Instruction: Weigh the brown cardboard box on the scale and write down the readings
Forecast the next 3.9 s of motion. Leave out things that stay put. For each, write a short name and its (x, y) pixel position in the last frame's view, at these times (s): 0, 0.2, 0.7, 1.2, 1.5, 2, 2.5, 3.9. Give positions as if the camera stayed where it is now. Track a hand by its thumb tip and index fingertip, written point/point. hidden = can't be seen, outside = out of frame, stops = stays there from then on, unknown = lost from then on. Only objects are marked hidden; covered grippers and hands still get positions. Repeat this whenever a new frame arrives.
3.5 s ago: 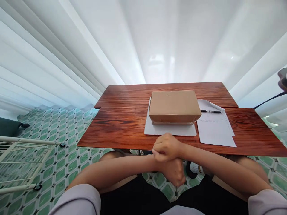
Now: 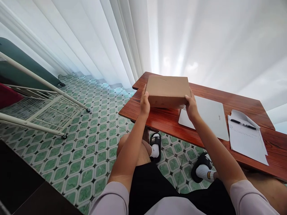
brown cardboard box: (167, 91) (163, 93) (162, 96) (162, 96) (162, 96) (160, 97) stops
left hand: (147, 91)/(148, 84) (143, 92)/(143, 86) (142, 96)/(144, 90) (143, 96)/(145, 90) (143, 97)/(143, 90) (147, 95)/(142, 83) (186, 109)/(195, 99) (252, 171)/(268, 173)
right hand: (186, 95)/(186, 85) (180, 94)/(180, 86) (177, 97)/(178, 90) (177, 97)/(178, 91) (177, 97)/(178, 91) (185, 93)/(185, 88) (216, 98)/(208, 98) (251, 125)/(248, 125)

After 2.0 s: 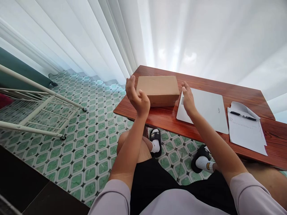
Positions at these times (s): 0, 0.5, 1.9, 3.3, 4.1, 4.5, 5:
black pen: (243, 116) (243, 116) (241, 113) (285, 130) (283, 129) stops
left hand: (141, 90)/(135, 77) (183, 104)/(194, 92) (251, 162)/(267, 163) (247, 158)/(258, 155) stops
right hand: (183, 86)/(183, 81) (215, 90)/(207, 91) (251, 117)/(248, 116) (257, 122)/(263, 129) stops

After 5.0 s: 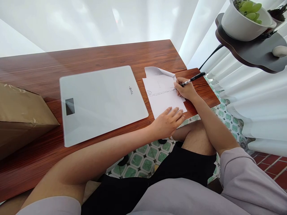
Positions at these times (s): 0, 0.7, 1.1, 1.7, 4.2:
brown cardboard box: (20, 119) (20, 119) (20, 119) (20, 119) outside
black pen: (190, 81) (193, 81) (185, 90) (182, 92) (161, 118)
left hand: (177, 125)/(183, 116) (176, 124)/(183, 116) (177, 126)/(183, 116) (177, 125)/(184, 116) outside
right hand: (172, 83)/(179, 88) (173, 81)/(181, 86) (182, 80)/(178, 81) (182, 80)/(173, 79) outside/(12, 98)

